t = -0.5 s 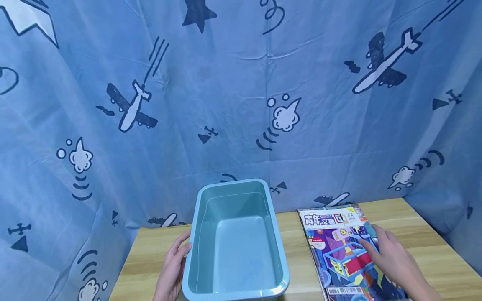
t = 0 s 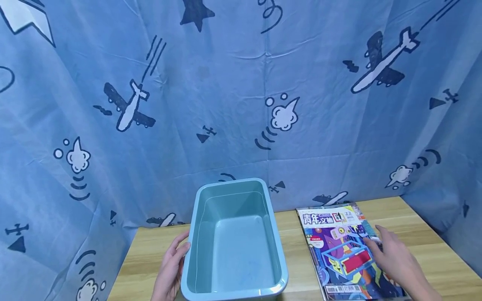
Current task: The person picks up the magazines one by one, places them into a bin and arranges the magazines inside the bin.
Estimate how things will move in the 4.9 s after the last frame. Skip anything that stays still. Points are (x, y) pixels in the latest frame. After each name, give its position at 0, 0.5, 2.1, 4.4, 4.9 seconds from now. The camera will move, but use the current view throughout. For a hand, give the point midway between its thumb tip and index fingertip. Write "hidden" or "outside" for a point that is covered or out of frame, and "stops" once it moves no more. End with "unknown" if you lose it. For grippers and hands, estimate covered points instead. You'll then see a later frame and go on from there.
right hand: (379, 235) (390, 237) (389, 247) unknown

